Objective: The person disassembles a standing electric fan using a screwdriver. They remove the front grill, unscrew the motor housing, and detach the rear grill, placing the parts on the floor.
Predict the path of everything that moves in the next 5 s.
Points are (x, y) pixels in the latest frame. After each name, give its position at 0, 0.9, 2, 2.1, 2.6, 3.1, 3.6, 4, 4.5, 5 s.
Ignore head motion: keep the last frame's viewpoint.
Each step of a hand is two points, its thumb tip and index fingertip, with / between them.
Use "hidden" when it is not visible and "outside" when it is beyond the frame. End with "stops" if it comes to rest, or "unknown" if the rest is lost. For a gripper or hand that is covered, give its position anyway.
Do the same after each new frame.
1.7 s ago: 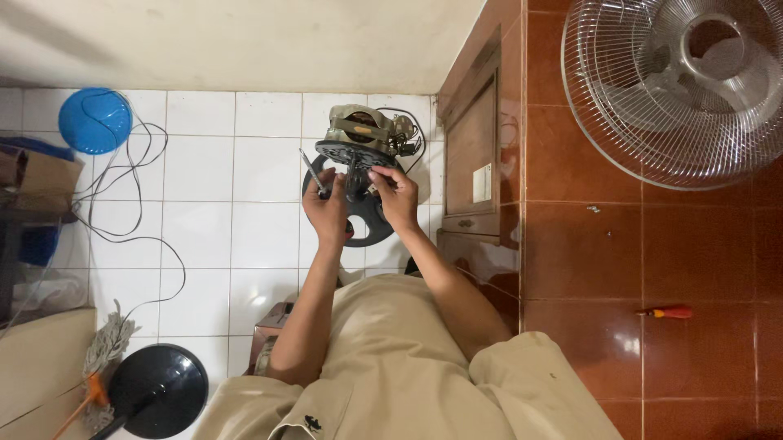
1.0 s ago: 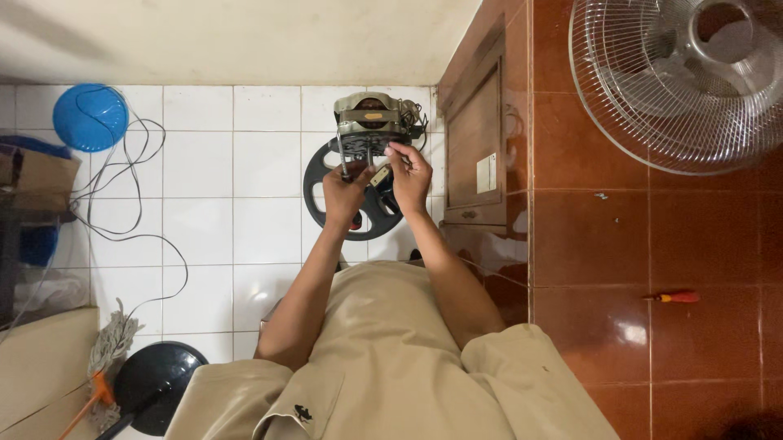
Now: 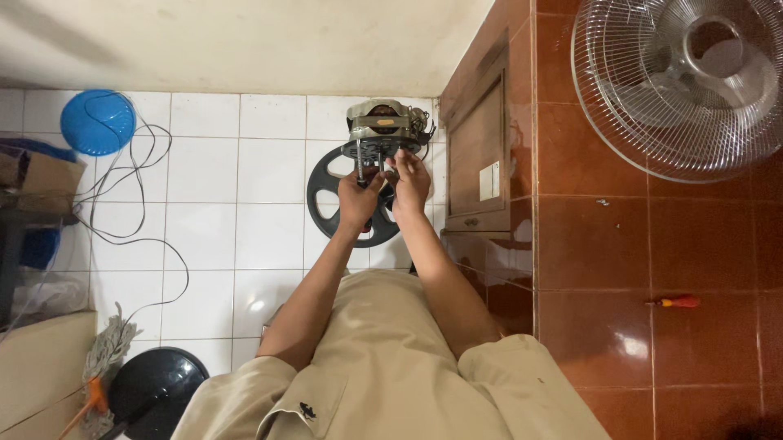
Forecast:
large screwdriver with red and black handle: (361, 181) (371, 149) (380, 148) (379, 148) (371, 145) (345, 143) (318, 177) (319, 169) (327, 167) (343, 176)
standing fan with exposed motor and black mounting plate: (383, 133) (387, 130) (386, 128) (386, 128) (378, 130) (374, 135) (361, 134) (358, 130) stops
left hand: (381, 173)/(378, 172) (385, 147)/(394, 131) (400, 151)/(410, 136) (400, 151)/(410, 137) (381, 147)/(393, 139) (373, 151)/(370, 128) (331, 162)/(325, 151) (327, 152)/(331, 150) (332, 148)/(341, 150) (335, 154)/(350, 156)
right hand: (401, 154)/(401, 152) (406, 152)/(410, 148) (407, 154)/(406, 150) (406, 154)/(405, 151) (412, 160)/(415, 157) (396, 159)/(400, 156) (396, 156)/(399, 151) (398, 156)/(399, 151) (420, 152)/(411, 150) (399, 136)/(400, 124)

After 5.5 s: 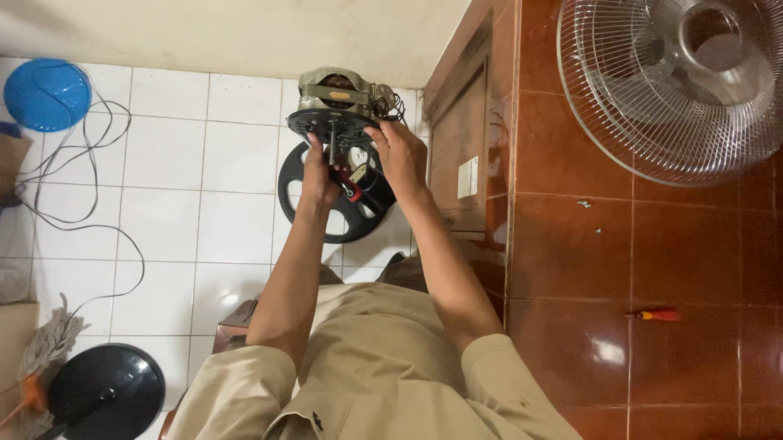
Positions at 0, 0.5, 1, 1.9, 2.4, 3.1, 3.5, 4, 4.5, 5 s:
large screwdriver with red and black handle: (333, 172) (338, 168) (336, 171) (348, 188) (336, 185) (343, 181) (344, 183) (341, 178) stops
standing fan with exposed motor and black mounting plate: (336, 108) (334, 107) (337, 107) (352, 120) (352, 120) (357, 125) stops
left hand: (310, 133)/(330, 144) (322, 132)/(338, 140) (323, 134)/(342, 141) (363, 172)/(361, 175) (339, 160)/(346, 168) (354, 155)/(359, 160) stops
right hand: (367, 130)/(377, 125) (364, 129)/(383, 135) (364, 126)/(386, 133) (365, 171)/(358, 176) (369, 168)/(368, 168) (375, 152)/(377, 148) (376, 149)/(378, 146) stops

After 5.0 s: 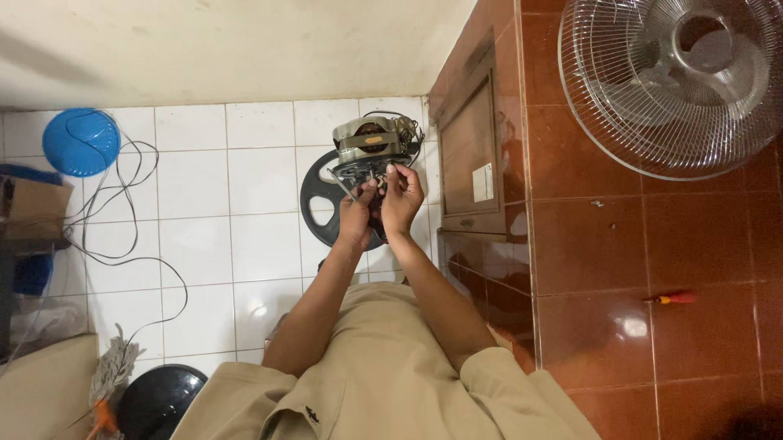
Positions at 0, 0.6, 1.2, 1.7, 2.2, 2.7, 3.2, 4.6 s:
large screwdriver with red and black handle: (357, 202) (354, 201) (354, 199) (353, 200) (353, 200) (343, 201) (368, 181) (356, 186)
left hand: (372, 182)/(378, 186) (372, 183)/(375, 187) (371, 183)/(375, 183) (371, 182)/(375, 182) (373, 182)/(375, 185) (366, 181)/(366, 185) (390, 169)/(390, 168) (381, 174)/(374, 177)

